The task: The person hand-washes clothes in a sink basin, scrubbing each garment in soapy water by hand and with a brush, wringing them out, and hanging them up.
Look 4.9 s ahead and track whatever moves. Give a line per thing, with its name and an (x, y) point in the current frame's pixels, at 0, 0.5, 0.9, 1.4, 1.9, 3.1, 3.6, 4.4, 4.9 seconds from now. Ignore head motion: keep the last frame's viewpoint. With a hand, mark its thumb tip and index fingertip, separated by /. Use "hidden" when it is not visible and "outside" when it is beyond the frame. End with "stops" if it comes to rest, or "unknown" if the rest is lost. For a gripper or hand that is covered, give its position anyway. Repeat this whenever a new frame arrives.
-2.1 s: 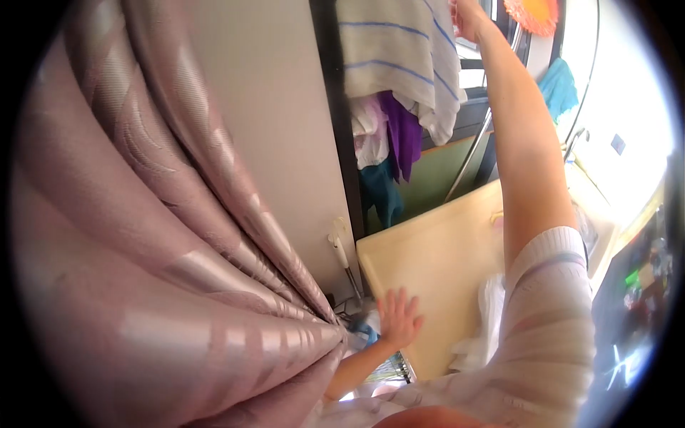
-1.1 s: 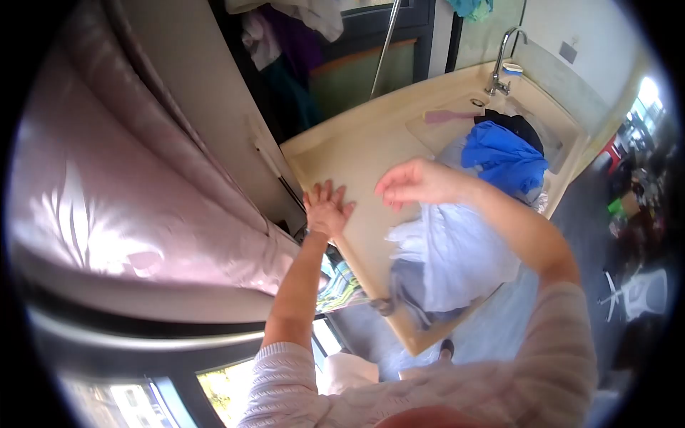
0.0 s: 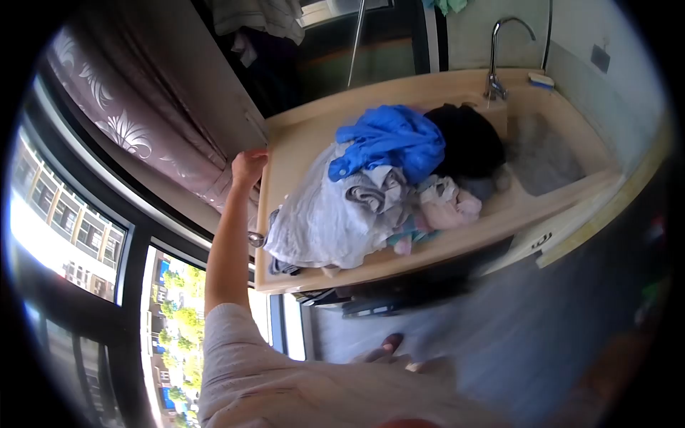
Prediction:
white towel with blue stripes: (257, 18) (257, 18) (257, 18) (257, 18) (280, 35) (218, 20) outside (415, 27) (580, 93)
left hand: (265, 158)/(264, 152) (300, 165)/(297, 158) (292, 119)/(292, 116) (297, 55)/(292, 54) (295, 38)/(295, 36) (240, 4)/(246, 1) outside outside (549, 23)/(565, 31)
right hand: (619, 297)/(640, 251) (661, 210)/(662, 194) (519, 200)/(515, 187) (369, 171)/(367, 156) (368, 168)/(370, 155) (366, 169)/(366, 153) (369, 171)/(367, 154) (374, 172)/(370, 153) (613, 102)/(605, 87)

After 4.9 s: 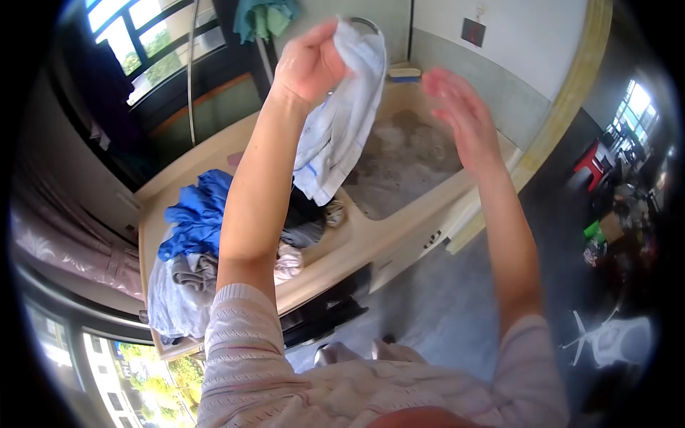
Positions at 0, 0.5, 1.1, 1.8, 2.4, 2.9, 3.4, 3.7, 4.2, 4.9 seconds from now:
white towel with blue stripes: (340, 118) (402, 128) (429, 141) (430, 140) (414, 169) (412, 163) (411, 168) (415, 177) (414, 170) (410, 163)
blue and white scrub brush: (404, 74) (404, 74) (404, 74) (404, 74) (404, 74) (400, 78) (405, 150) (401, 155) (384, 151) (386, 148)
left hand: (326, 21)/(349, 21) (394, 64)/(408, 64) (343, 159)/(336, 143) (419, 132)/(418, 134) (393, 154)/(398, 157) (390, 153)/(395, 155) (385, 156)/(389, 156) (382, 153)/(387, 152) (381, 145)/(393, 151) (384, 139)/(399, 146)
right hand: (441, 93)/(433, 73) (423, 88)/(414, 86) (429, 125)/(423, 129) (428, 127)/(417, 127) (404, 110)/(401, 108) (402, 78)/(394, 68) (400, 147)/(395, 137) (395, 145)/(390, 138) (382, 145)/(381, 139) (382, 138)/(379, 134)

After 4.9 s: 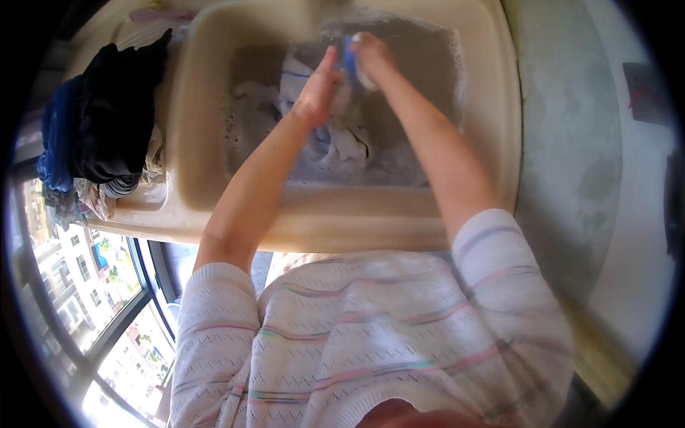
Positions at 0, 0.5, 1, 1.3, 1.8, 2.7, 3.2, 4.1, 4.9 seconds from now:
white towel with blue stripes: (336, 123) (316, 104) (330, 115) (326, 124) (329, 134) (344, 139) (333, 113) (341, 120) (342, 112)
blue and white scrub brush: (354, 61) (349, 82) (325, 68) (335, 54) (332, 82) (337, 87) (374, 72) (383, 93) outside
left hand: (333, 55)/(358, 77) (343, 77)/(349, 71) (311, 55)/(320, 51) (330, 65)/(337, 61) (317, 70)/(330, 73) (321, 70)/(332, 71) (331, 51)/(347, 54) (345, 58)/(362, 60) (360, 74)/(362, 74)
right hand: (352, 45)/(361, 34) (342, 60)/(346, 50) (324, 38)/(328, 29) (329, 35)/(341, 25) (326, 60)/(334, 47) (331, 67)/(340, 52) (388, 41)/(364, 45) (378, 70)/(392, 41) outside

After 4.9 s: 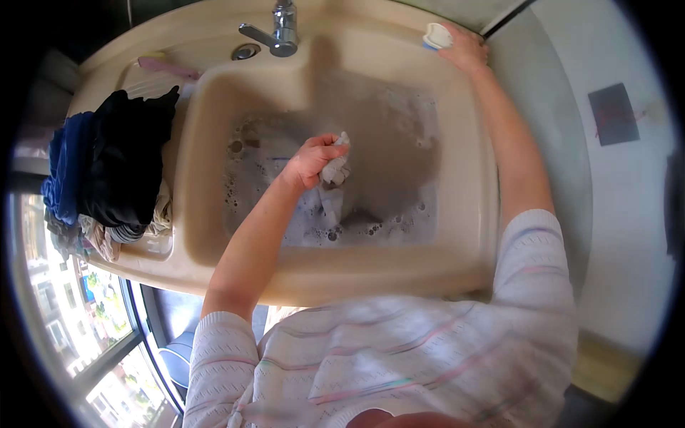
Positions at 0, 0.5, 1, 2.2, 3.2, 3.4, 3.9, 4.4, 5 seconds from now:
white towel with blue stripes: (332, 182) (328, 176) (327, 178) (329, 199) (333, 195) (332, 196) (332, 206) (346, 161) (351, 171)
blue and white scrub brush: (439, 39) (452, 48) stops
left hand: (347, 146)/(349, 145) (337, 143)/(345, 138) (333, 141)/(334, 143) (313, 122)/(331, 121) (312, 120)/(320, 117) (309, 123)/(316, 117) (301, 131)/(314, 133) (335, 115)/(356, 121) (357, 134)/(366, 135)
right hand: (443, 52)/(445, 25) (343, 116)/(342, 121) (336, 123)/(339, 138) (317, 121)/(323, 131) (312, 119)/(318, 128) (304, 120)/(314, 129) (294, 157)/(310, 159) (353, 86)/(356, 103) (364, 114)/(358, 123)

